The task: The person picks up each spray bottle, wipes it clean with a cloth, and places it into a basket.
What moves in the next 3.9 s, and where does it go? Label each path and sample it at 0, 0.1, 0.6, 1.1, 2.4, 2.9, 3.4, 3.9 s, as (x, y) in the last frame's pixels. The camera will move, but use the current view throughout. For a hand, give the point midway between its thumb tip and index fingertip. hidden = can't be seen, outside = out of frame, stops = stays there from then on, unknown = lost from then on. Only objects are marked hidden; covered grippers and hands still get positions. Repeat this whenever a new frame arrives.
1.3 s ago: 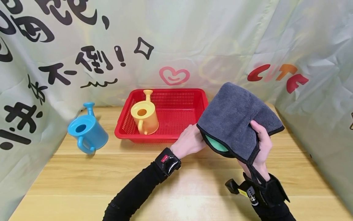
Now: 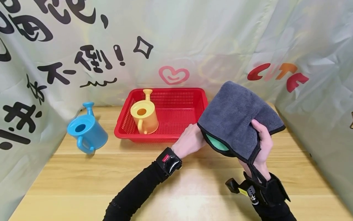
blue watering can: (88, 132) (88, 132) (88, 132) (88, 132) (88, 133) (89, 131) (101, 115) (175, 119)
left hand: (210, 136) (211, 136) (211, 134) (162, 128) (89, 143) (83, 141) (98, 137) (155, 145)

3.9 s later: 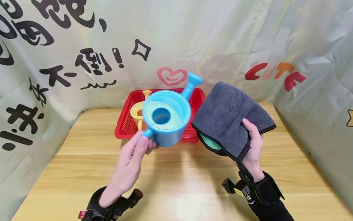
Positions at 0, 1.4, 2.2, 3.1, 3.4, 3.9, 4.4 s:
gray cleaning cloth: (230, 120) hidden (210, 116) (215, 116) (209, 119) (209, 119) (208, 124)
blue watering can: (167, 118) (190, 116) (182, 123) (186, 128) (181, 128) (181, 129) (177, 130)
left hand: (151, 144) (196, 145) (197, 148) (198, 154) (198, 150) stops

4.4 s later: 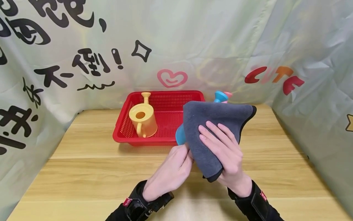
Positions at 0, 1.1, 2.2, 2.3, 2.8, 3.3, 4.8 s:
right hand: (205, 143) (204, 145) (211, 142) (210, 143) (206, 152) (214, 146) (211, 146)

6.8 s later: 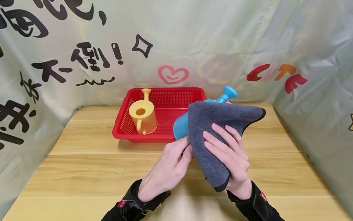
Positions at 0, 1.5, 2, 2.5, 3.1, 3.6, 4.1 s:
blue watering can: (182, 126) (181, 126) (180, 127) (180, 127) (181, 126) (183, 139) (183, 142)
left hand: (201, 147) (199, 148) (197, 151) (195, 153) (195, 153) (203, 156) (202, 159)
right hand: (212, 152) (210, 154) (210, 155) (210, 155) (209, 154) (210, 155) (205, 155)

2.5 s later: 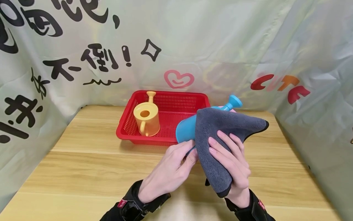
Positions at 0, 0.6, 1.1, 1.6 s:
blue watering can: (186, 130) (187, 129) (188, 142) (187, 145)
left hand: (200, 156) (200, 156) (207, 160) (206, 162)

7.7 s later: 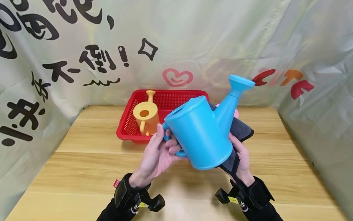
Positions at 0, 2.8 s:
blue watering can: (200, 132) (172, 114)
left hand: (166, 132) (174, 103)

